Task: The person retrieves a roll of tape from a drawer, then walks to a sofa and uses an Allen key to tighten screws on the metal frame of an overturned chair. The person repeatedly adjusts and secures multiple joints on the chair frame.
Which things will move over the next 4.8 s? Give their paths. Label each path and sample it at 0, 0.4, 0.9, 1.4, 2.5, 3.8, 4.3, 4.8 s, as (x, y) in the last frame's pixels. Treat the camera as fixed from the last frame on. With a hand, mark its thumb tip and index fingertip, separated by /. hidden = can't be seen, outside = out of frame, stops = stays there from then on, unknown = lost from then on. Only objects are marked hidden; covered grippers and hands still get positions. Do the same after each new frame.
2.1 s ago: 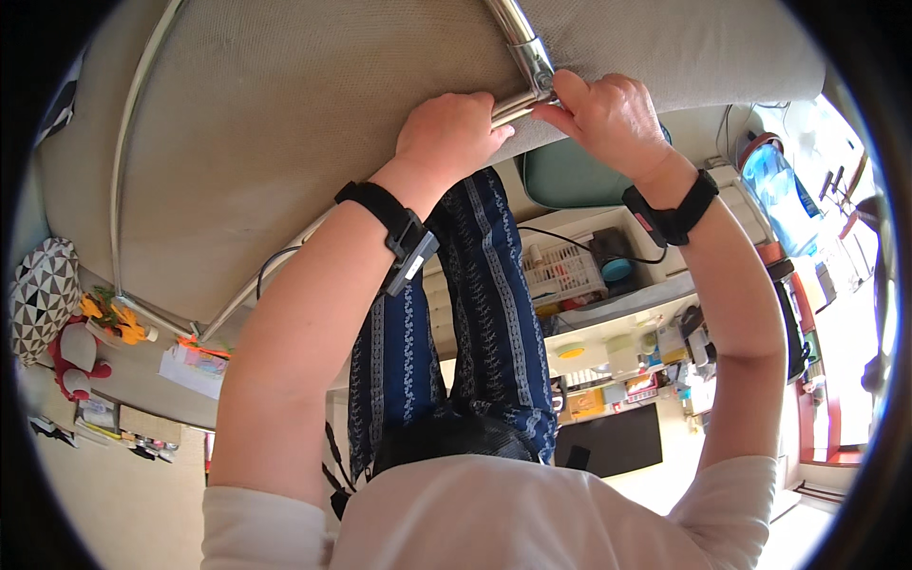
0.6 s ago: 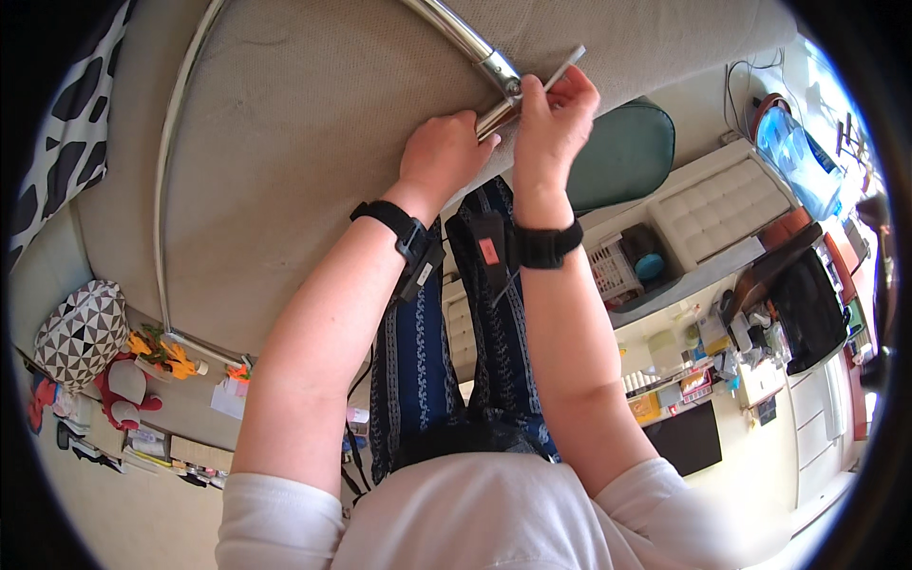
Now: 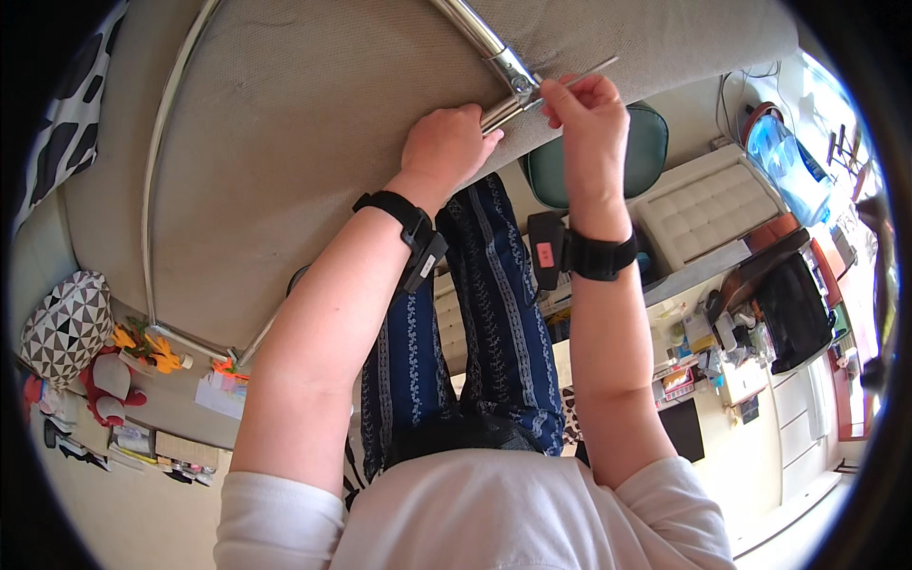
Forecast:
chrome tubular chair frame: (473, 28) (474, 32) (476, 31) (477, 27) (474, 24) (504, 61) (495, 42) (486, 39)
silver Allen key: (587, 73) (574, 92) (568, 79) (568, 73) (537, 85) (591, 105) hidden hidden
left hand: (496, 133)/(470, 128) (494, 133)/(469, 129) (497, 132)/(468, 129) (497, 133)/(473, 129) (498, 135)/(475, 131) (583, 111)/(604, 102) (555, 81)/(556, 69) (555, 86)/(577, 77)
right hand: (544, 80)/(555, 81) (524, 90)/(536, 98) (523, 75)/(532, 83) (523, 69)/(566, 55) (560, 12)/(562, 19) (543, 96)/(582, 94) (533, 83)/(575, 85) (532, 82)/(577, 85)

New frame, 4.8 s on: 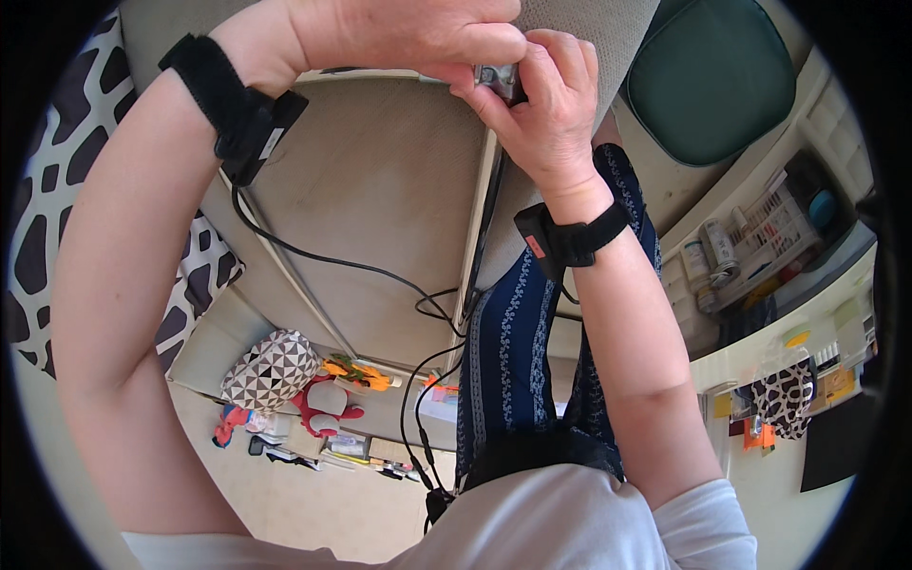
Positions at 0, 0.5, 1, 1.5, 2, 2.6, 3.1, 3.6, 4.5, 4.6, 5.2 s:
chrome tubular chair frame: (399, 74) (388, 88) (394, 90) (488, 167) (308, 116) (308, 116) (314, 121) (304, 117) (307, 119) (308, 115) (340, 97)
silver Allen key: hidden hidden hidden hidden (474, 50) (475, 39) (430, 95) (387, 94) (391, 86) (398, 82) (442, 79)
left hand: (454, 78)/(442, 59) (470, 84)/(443, 66) (476, 99)/(455, 72) (466, 106)/(452, 77) (476, 190)/(405, 139) (362, 144)/(320, 132) (273, 103)/(268, 116) (275, 105)/(272, 115) (263, 105)/(265, 113) (261, 105)/(264, 109) (262, 93)/(263, 95)
right hand: (454, 82)/(492, 45) (460, 93)/(504, 62) (460, 101)/(498, 63) (460, 102)/(500, 53) (457, 21)/(447, 4) outside outside/(326, 18) outside/(336, 34) outside/(327, 37) outside/(331, 24) outside

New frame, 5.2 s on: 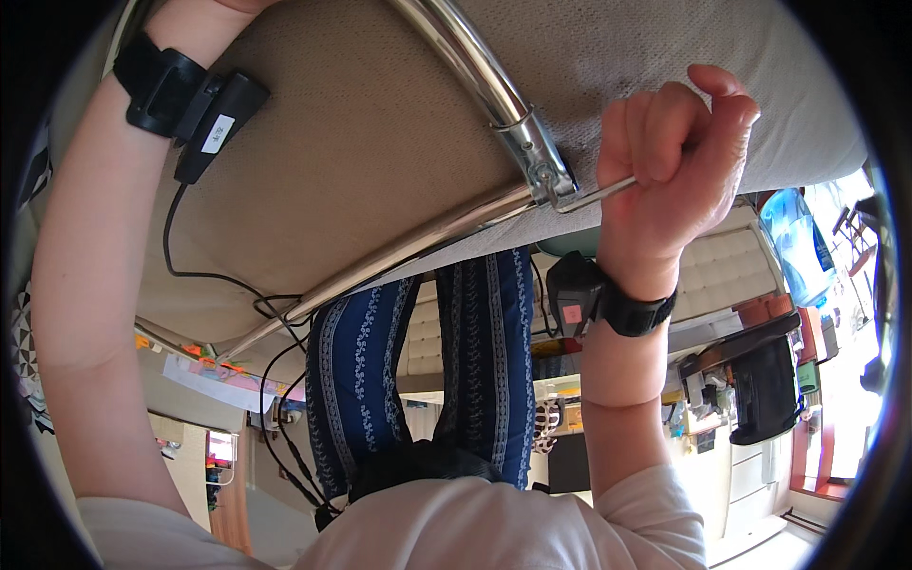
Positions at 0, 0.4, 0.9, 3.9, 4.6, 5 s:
chrome tubular chair frame: (463, 50) (471, 56) hidden (461, 57) (396, 21) outside
silver Allen key: (601, 194) (611, 189) (600, 188) (592, 150) (500, 104) (459, 110)
right hand: (745, 81)/(673, 53) (761, 88)/(697, 57) (759, 97)/(698, 71) (712, 16)/outside (492, 5)/outside (350, 73)/(358, 41)

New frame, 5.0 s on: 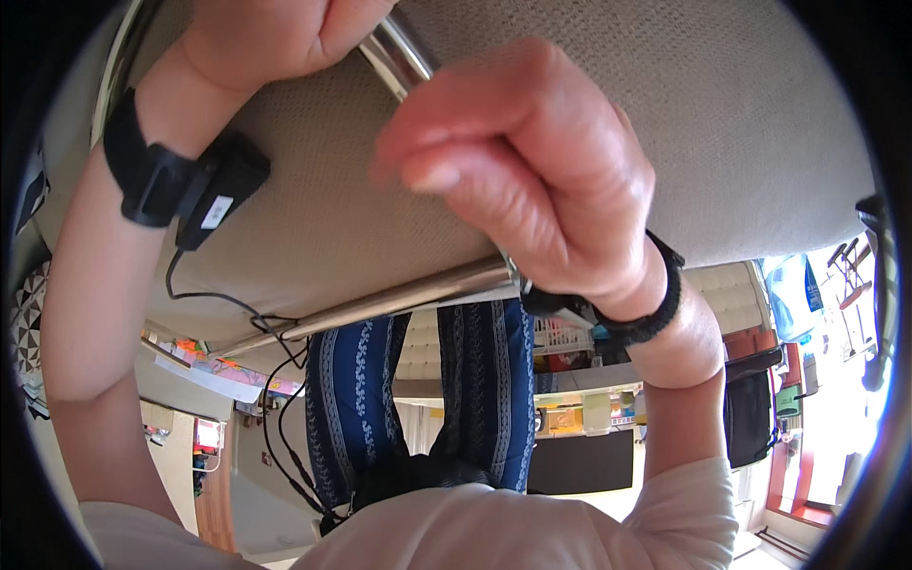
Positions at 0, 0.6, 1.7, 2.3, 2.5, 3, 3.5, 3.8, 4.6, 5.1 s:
chrome tubular chair frame: (399, 54) (506, 115) (567, 151) (543, 161) (535, 165) (533, 164) (544, 159) (531, 164) (547, 184) (558, 137)
silver Allen key: (512, 271) (571, 240) hidden hidden hidden hidden hidden hidden hidden (720, 86)
left hand: outside outside (497, 153)/(506, 85) (485, 177)/(505, 122) (480, 185)/(500, 131) (473, 179)/(498, 131) (493, 174)/(472, 137) (485, 176)/(454, 145) (559, 185)/(577, 163) (548, 302)/(590, 290)
right hand: (389, 195)/(399, 149) (571, 279)/(581, 259) (573, 249)/(591, 269) (562, 261)/(547, 288) (564, 263)/(541, 297) (528, 268)/(547, 275) (586, 265)/(607, 265) (640, 276)/(646, 280) (539, 278)/(565, 245) (495, 426)/(459, 370)

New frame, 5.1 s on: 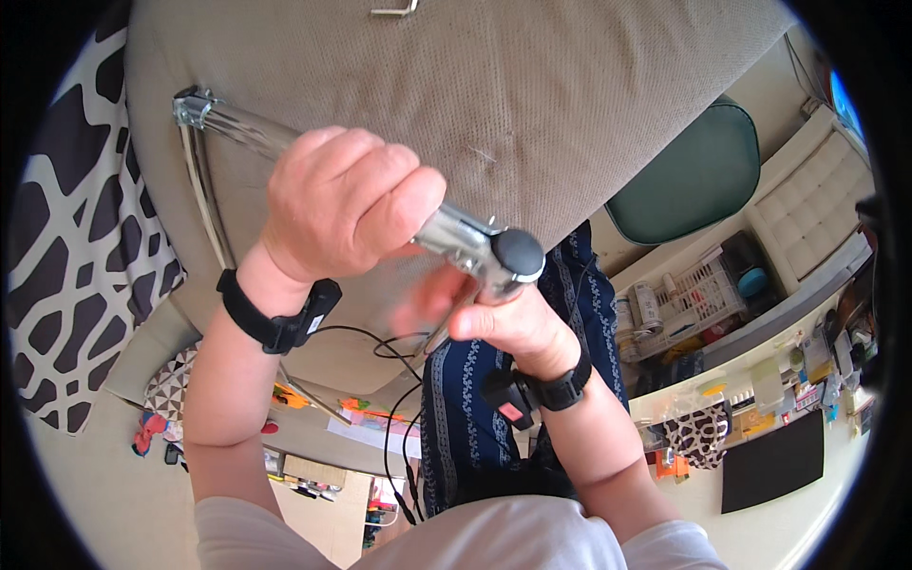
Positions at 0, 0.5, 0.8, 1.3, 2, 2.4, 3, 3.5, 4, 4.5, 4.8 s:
chrome tubular chair frame: (278, 142) (283, 134) (245, 146) (234, 153) (133, 373) outside outside outside outside outside outside
left hand: (436, 206)/(434, 178) (442, 192)/(428, 169) (414, 235)/(396, 205) (406, 209)/(372, 218) (325, 472)/(278, 505) outside outside outside outside outside (363, 567)/(328, 569)
right hand: (446, 327)/(430, 295) (429, 249)/(440, 247) (474, 368)/(404, 309) (374, 300)/(404, 300) (365, 547)/(364, 523) (530, 555)/(487, 485) (693, 563)/(693, 551) unknown

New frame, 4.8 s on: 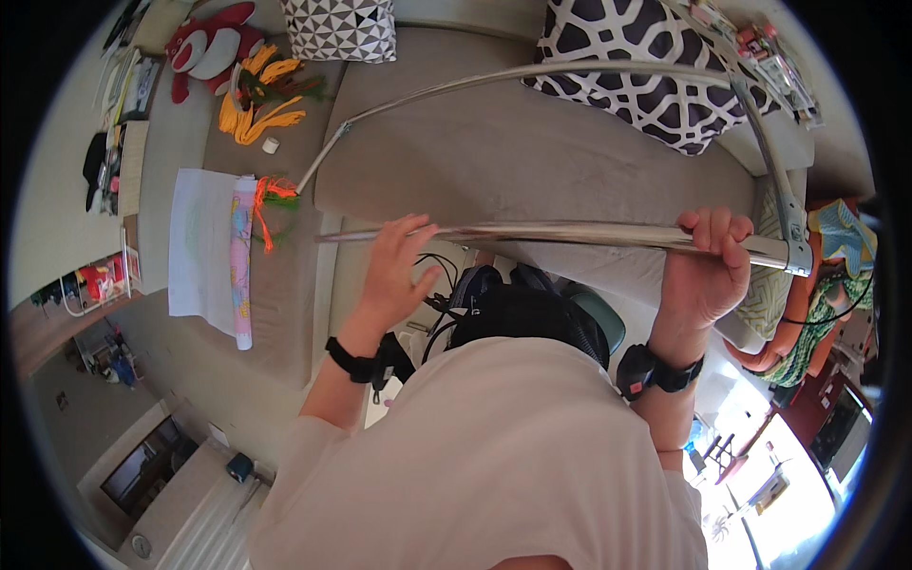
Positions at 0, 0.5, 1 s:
chrome tubular chair frame: (584, 232) (649, 181) (681, 169)
left hand: (443, 264)/(439, 220) (604, 181)/(612, 162) (631, 160)/(638, 143)
right hand: (733, 243)/(737, 239) (680, 222)/(675, 191) (727, 234)/(744, 209)

